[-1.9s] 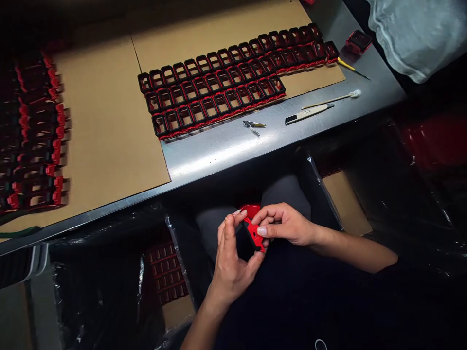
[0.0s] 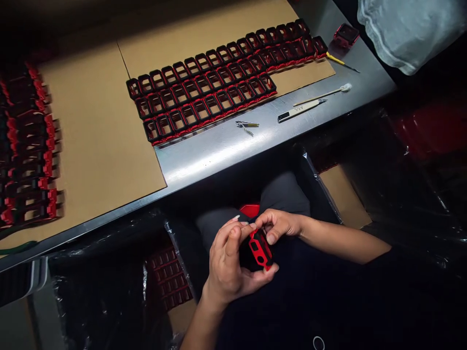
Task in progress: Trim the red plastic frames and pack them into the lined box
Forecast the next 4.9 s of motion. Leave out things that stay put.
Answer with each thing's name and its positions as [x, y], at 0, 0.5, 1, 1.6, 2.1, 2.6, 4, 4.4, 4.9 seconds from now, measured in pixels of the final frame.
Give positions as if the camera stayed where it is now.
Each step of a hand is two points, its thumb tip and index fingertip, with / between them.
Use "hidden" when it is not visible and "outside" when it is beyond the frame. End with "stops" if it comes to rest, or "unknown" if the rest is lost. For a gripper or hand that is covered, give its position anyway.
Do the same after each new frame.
red and black plastic frame: [260, 249] [256, 238] [252, 234] [233, 229] [233, 238] [256, 240] [251, 244] [228, 256] [235, 251]
metal nail clipper: [247, 126] [247, 126] [247, 126] [247, 126] [256, 148] [272, 237] [267, 247] [240, 146] [236, 134]
left hand: [275, 260]/[236, 228] [270, 248]/[222, 220] [262, 245]/[218, 219] [240, 234]/[222, 213] [244, 250]/[217, 221] [261, 251]/[244, 221] [259, 255]/[239, 225] [245, 268]/[213, 246] [249, 262]/[217, 244]
right hand: [270, 244]/[253, 239] [268, 239]/[246, 239] [263, 234]/[247, 230] [247, 159]/[246, 147] [258, 152]/[257, 145] [274, 253]/[272, 248] [271, 260]/[267, 259] [241, 152]/[243, 141] [243, 215]/[241, 213]

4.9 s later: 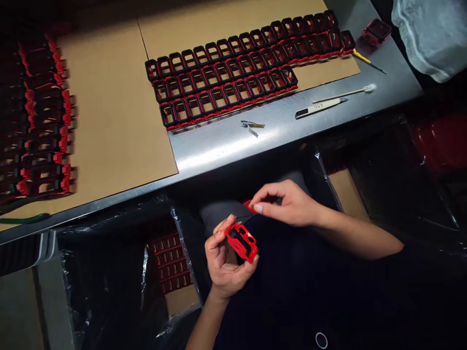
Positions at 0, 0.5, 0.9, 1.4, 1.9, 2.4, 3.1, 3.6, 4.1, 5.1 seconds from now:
red and black plastic frame: [242, 242] [251, 243] [250, 240] [252, 241] [253, 237] [252, 235] [253, 233] [252, 233] [253, 233] [250, 229]
left hand: [255, 255]/[225, 234] [259, 251]/[238, 234] [267, 253]/[236, 223] [266, 251]/[239, 223] [268, 253]/[240, 219] [266, 255]/[240, 217] [266, 253]/[241, 215] [265, 250]/[241, 215] [268, 253]/[242, 216] [262, 239]/[243, 212]
right hand: [254, 207]/[250, 206] [251, 241]/[259, 243] [251, 228]/[270, 239] [258, 217]/[257, 225] [263, 239]/[259, 242] [265, 242]/[257, 235] [265, 241]/[257, 233] [264, 246]/[259, 229] [263, 242]/[260, 230] [257, 249]/[254, 228]

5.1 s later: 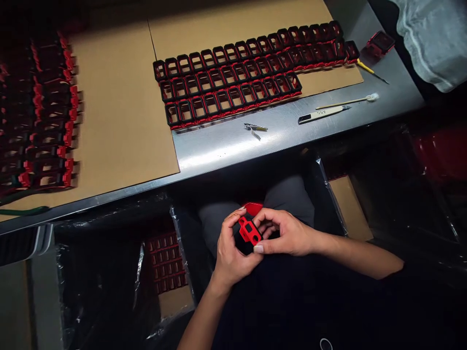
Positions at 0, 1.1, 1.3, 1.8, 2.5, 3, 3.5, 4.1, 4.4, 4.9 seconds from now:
left hand: [260, 243]/[242, 215] [259, 244]/[246, 212] [258, 244]/[250, 213] [257, 246]/[241, 208] [262, 239]/[241, 211] [256, 241]/[245, 212] [265, 244]/[225, 226] [263, 243]/[226, 218] [262, 245]/[238, 215] [222, 225]/[253, 237]
right hand: [254, 253]/[253, 231] [260, 243]/[251, 232] [253, 243]/[256, 236] [258, 240]/[259, 236] [258, 235]/[253, 236] [258, 250]/[248, 221] [261, 255]/[246, 222] [259, 251]/[246, 220] [262, 247]/[245, 221] [255, 249]/[246, 223]

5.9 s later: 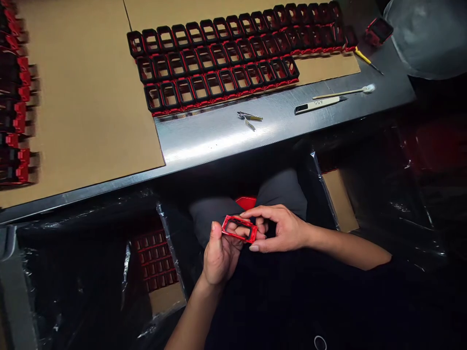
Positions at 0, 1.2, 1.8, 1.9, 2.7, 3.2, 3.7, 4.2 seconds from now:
red and black plastic frame: [239, 229] [240, 229] [241, 226] [241, 226] [300, 183] [324, 184] [292, 199] [289, 199]
left hand: [219, 219]/[255, 234] [222, 214]/[257, 238] [220, 214]/[250, 227] [220, 214]/[249, 222] [256, 192]/[261, 201] [262, 199]/[256, 202] [263, 204]/[256, 207] [264, 205]/[257, 207]
right hand: [251, 250]/[239, 217] [251, 250]/[240, 219] [251, 244]/[241, 218] [252, 242]/[241, 214] [310, 193]/[299, 178] [350, 184]/[328, 167] [292, 185]/[276, 176] [289, 189]/[271, 182]

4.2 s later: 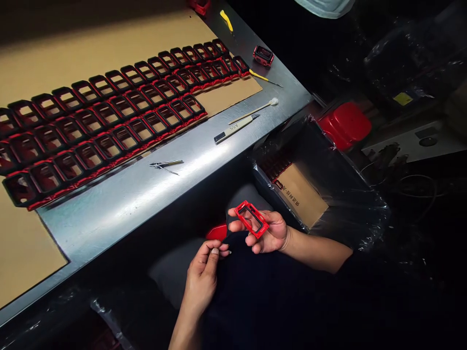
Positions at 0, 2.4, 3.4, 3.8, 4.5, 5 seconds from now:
red and black plastic frame: [252, 220] [251, 65] stops
red and black plastic frame: [194, 107] [200, 154] [186, 282] [193, 283] [201, 281] [199, 280]
left hand: [221, 245]/[221, 244] [182, 265]/[190, 235] [198, 298]/[200, 291] [208, 293]/[212, 280] [210, 294]/[212, 279] [211, 288]/[218, 274]
right hand: [247, 211]/[226, 213] [208, 178]/[207, 173] [210, 281]/[192, 273] [212, 285]/[193, 283] [205, 285]/[200, 273] [209, 285]/[207, 271]

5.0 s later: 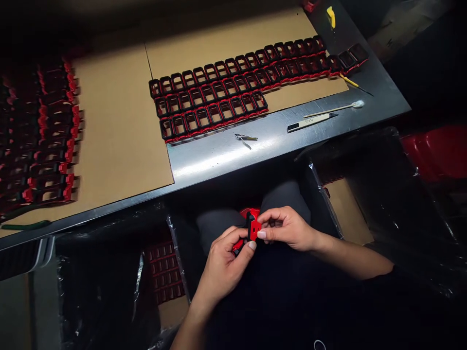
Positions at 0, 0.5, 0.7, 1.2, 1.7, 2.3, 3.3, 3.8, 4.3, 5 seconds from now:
red and black plastic frame: [248, 230] [251, 235] [250, 234] [254, 237] [254, 237] [253, 234] [258, 240] stops
left hand: [254, 241]/[260, 236] [258, 241]/[258, 251] [259, 243]/[259, 248] [256, 237]/[253, 258] [262, 243]/[259, 248] [261, 248]/[262, 246] [263, 253]/[261, 259] [264, 253]/[262, 258] [264, 255]/[262, 260] [263, 255]/[260, 262]
right hand: [257, 237]/[254, 228] [257, 234]/[251, 229] [258, 235]/[249, 233] [259, 239]/[250, 238] [260, 236]/[252, 234] [258, 240]/[251, 232] [249, 237]/[269, 244] [261, 239]/[259, 233] [256, 247]/[262, 245] [255, 254]/[262, 248]

